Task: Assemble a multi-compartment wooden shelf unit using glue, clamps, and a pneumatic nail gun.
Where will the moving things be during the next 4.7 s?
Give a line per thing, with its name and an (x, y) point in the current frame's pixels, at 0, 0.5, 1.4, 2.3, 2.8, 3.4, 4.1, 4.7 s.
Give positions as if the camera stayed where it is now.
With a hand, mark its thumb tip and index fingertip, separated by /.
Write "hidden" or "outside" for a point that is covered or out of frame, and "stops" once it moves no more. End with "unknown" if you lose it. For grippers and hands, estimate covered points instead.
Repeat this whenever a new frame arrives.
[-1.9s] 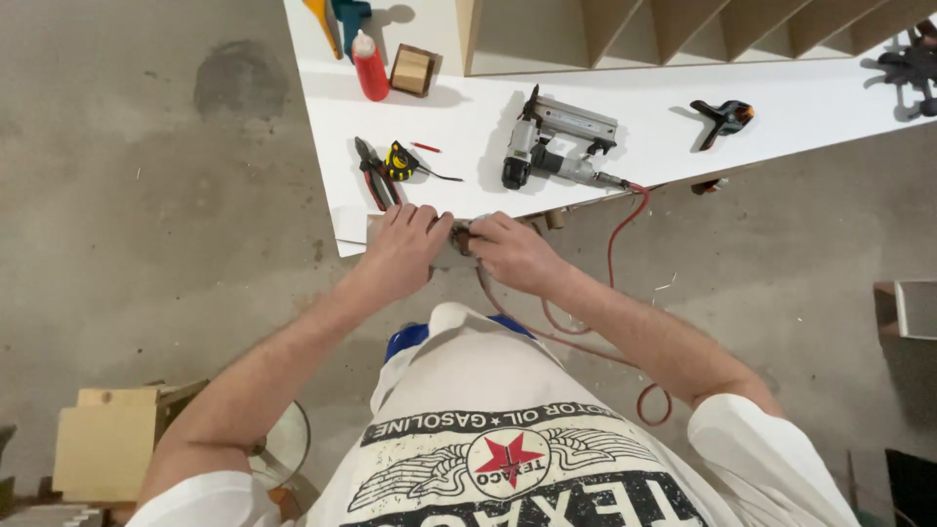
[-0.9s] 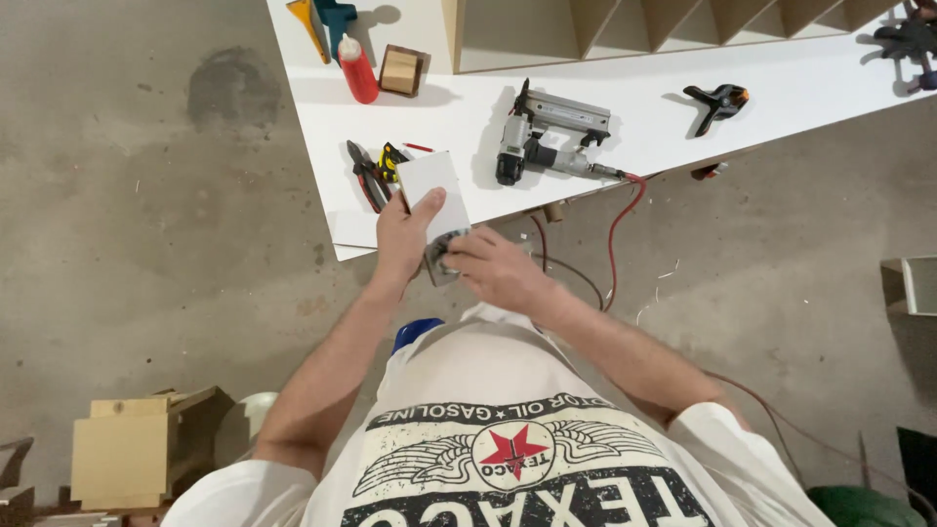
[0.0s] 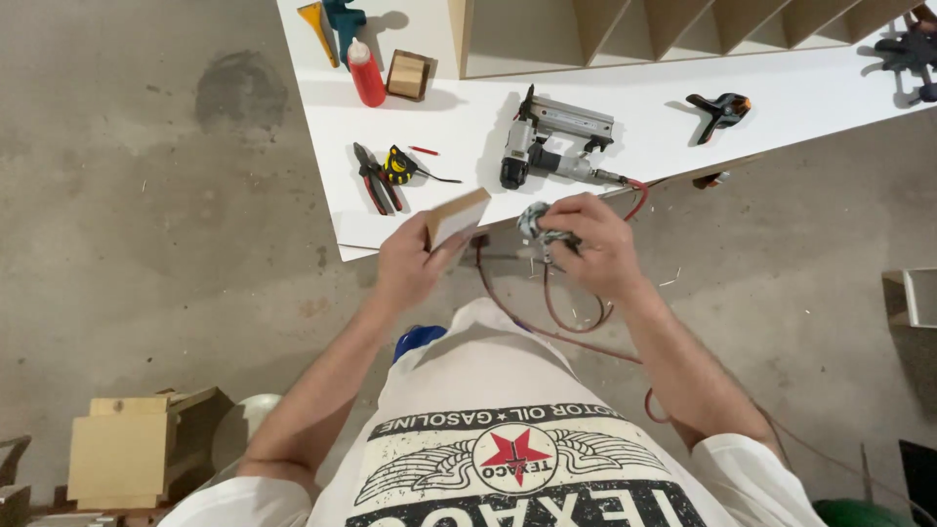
small white wooden board: (457, 220) (469, 246) (443, 229) (428, 194) (435, 202) (439, 235) (427, 248) (429, 255)
crumpled blue-grey cloth: (539, 228) (516, 207) (468, 245) (451, 267) (450, 271) (499, 171) (451, 195) (440, 192)
left hand: (460, 234)/(447, 223) (472, 255)/(459, 237) (427, 194)/(435, 201) (416, 179)/(421, 184) (428, 183)/(429, 195) (452, 223)/(422, 216) (414, 198)/(460, 203) (409, 218)/(434, 214)
right hand: (548, 241)/(537, 231) (535, 221)/(521, 213) (460, 257)/(463, 257) (470, 269)/(460, 257) (475, 273)/(459, 266) (516, 171)/(514, 159) (466, 201)/(477, 188) (452, 200)/(450, 190)

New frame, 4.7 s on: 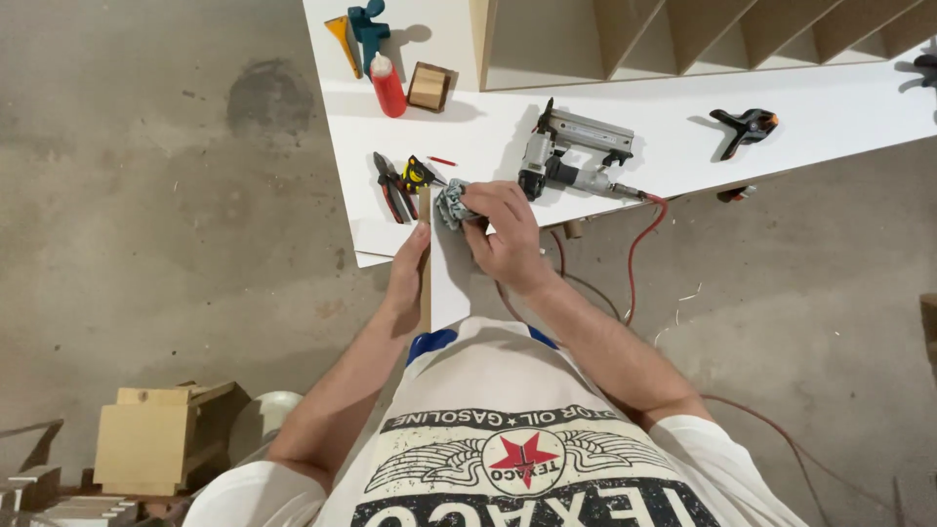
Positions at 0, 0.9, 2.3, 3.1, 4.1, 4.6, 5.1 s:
small white wooden board: (444, 263) (436, 226) (458, 225) (473, 285) (385, 282) (586, 322) (804, 390)
crumpled blue-grey cloth: (455, 203) (429, 305) (482, 276) (450, 227) (460, 215) stops
left hand: (425, 228)/(450, 224) (393, 196)/(459, 192) (457, 217)/(444, 196) (472, 259)/(460, 235) (364, 256)/(366, 251) (573, 242)/(568, 229) (796, 351)/(788, 327)
right hand: (467, 212)/(465, 202) (449, 305)/(444, 297) (490, 287)/(482, 278) (466, 230)/(461, 220) (427, 264)/(421, 276) (598, 339)/(587, 341) (835, 422)/(818, 409)

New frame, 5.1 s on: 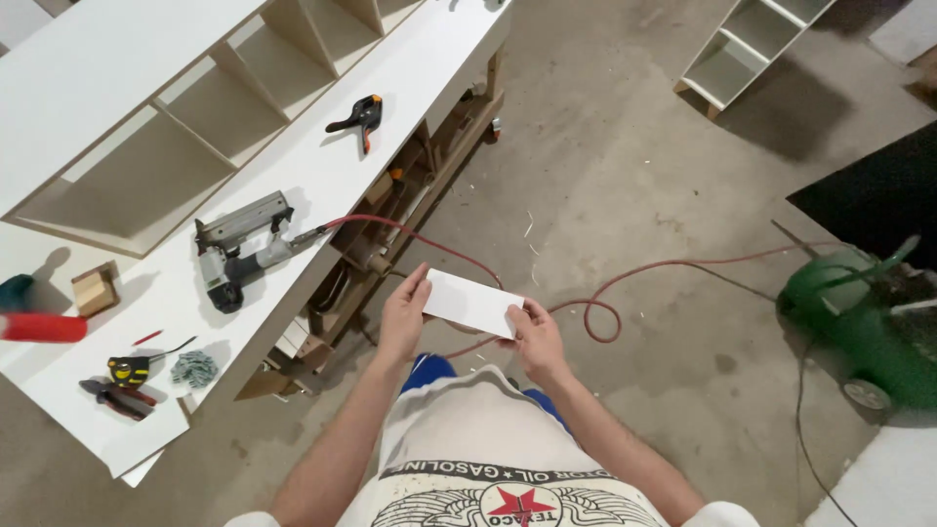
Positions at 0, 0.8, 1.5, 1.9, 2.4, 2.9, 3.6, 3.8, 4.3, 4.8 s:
small white wooden board: (473, 303) (563, 61) outside outside outside outside outside outside outside outside
left hand: (429, 286)/(426, 268) (520, 41)/(523, 36) outside outside outside outside outside outside outside outside
right hand: (509, 307)/(505, 303) (617, 47)/(592, 52) outside outside outside outside outside outside outside outside

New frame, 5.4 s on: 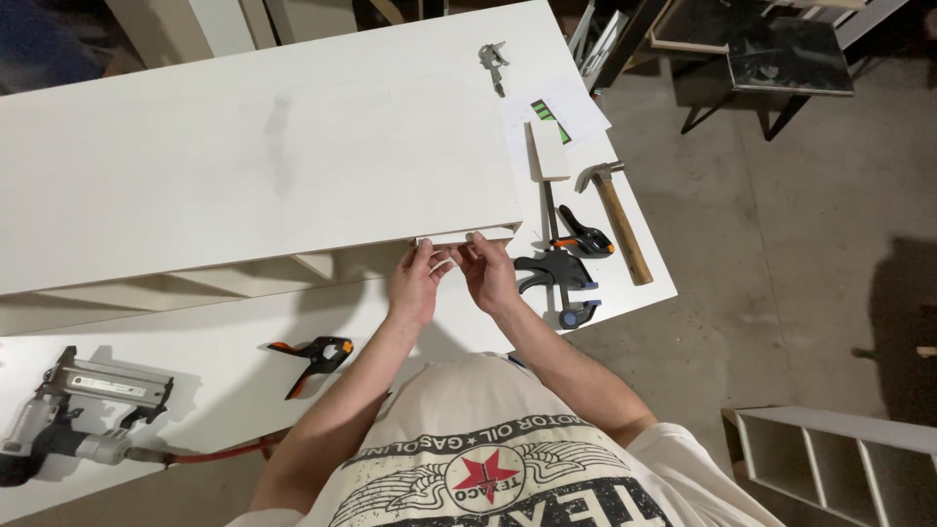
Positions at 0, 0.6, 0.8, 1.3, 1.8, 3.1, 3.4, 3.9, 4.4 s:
black and orange spring clamp: (584, 237) (584, 237) (584, 237) (584, 237) (584, 237) (501, 308) (481, 314) (481, 311) (479, 288)
left hand: (428, 240)/(432, 246) (421, 239)/(428, 246) (425, 240)/(429, 248) (438, 236)/(441, 241) (439, 234)/(444, 238) (440, 220)/(438, 233) stops
right hand: (479, 233)/(480, 247) (480, 213)/(474, 226) (479, 222)/(475, 229) (468, 236)/(474, 225) (469, 237)/(472, 226) (529, 304)/(498, 286) (507, 301)/(479, 288) (480, 340)/(505, 321) (460, 317)/(466, 324)

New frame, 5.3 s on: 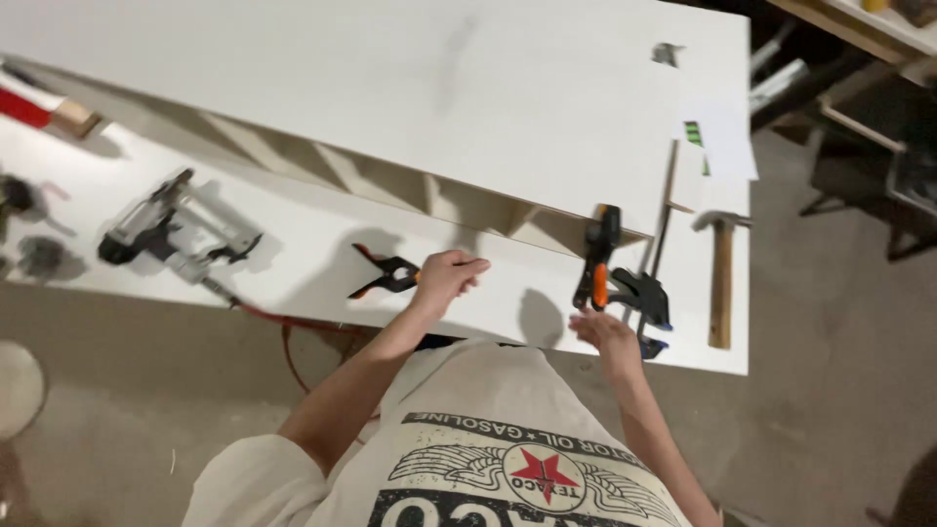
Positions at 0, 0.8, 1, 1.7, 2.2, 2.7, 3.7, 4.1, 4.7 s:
pneumatic nail gun: (173, 234) (167, 240) (199, 280) (853, 437) (829, 342) (718, 217) (620, 152) (625, 149) (623, 143)
left hand: (480, 258)/(471, 262) (181, 262)/(175, 267) (229, 333)/(197, 333) (593, 362)/(585, 360) (542, 202)/(522, 208) (540, 193)/(540, 211) (545, 187)/(541, 190) (545, 185)/(535, 189) (543, 184)/(536, 182)
right hand: (589, 314)/(579, 310) (526, 362)/(520, 376) (493, 384)/(498, 402) (775, 467)/(778, 462) (811, 388)/(853, 392) (722, 267)/(750, 261) (634, 167)/(633, 141) (630, 165)/(636, 126) (632, 167)/(621, 153)

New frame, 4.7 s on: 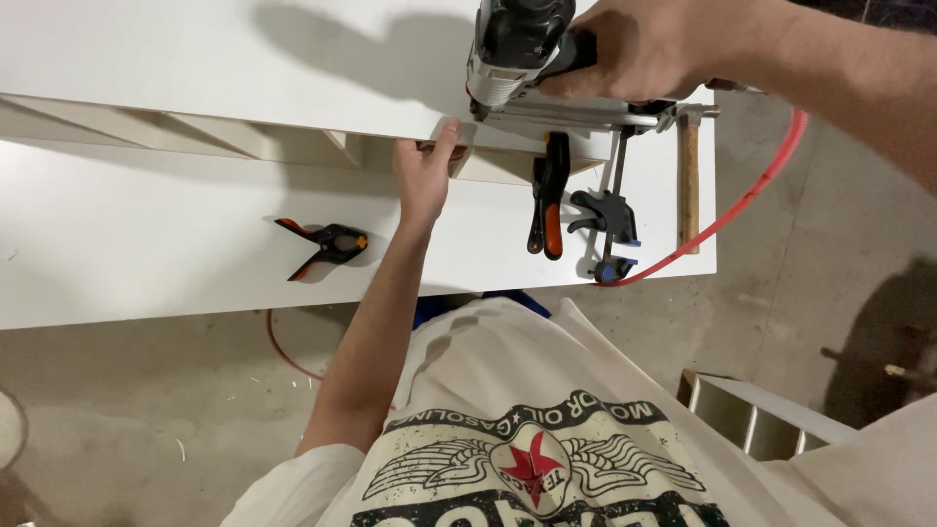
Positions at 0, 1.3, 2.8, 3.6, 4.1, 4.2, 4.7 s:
pneumatic nail gun: (530, 62) (670, 296) (459, 258) (476, 260) stops
black and orange spring clamp: (549, 190) (549, 190) (549, 190) (535, 203) (541, 218) (562, 257) (627, 194)
left hand: (454, 123)/(448, 119) (449, 129)/(442, 147) (329, 288)/(316, 298) (499, 210)/(496, 175) (530, 187)/(533, 158) (540, 189)/(549, 163) (565, 179)/(562, 160)
right hand: (547, 92)/(535, 71) (655, 323)/(657, 342) (447, 292)/(458, 264) (560, 252)/(525, 236) (525, 263)/(523, 269) (545, 292)/(547, 285) (612, 209)/(646, 210)

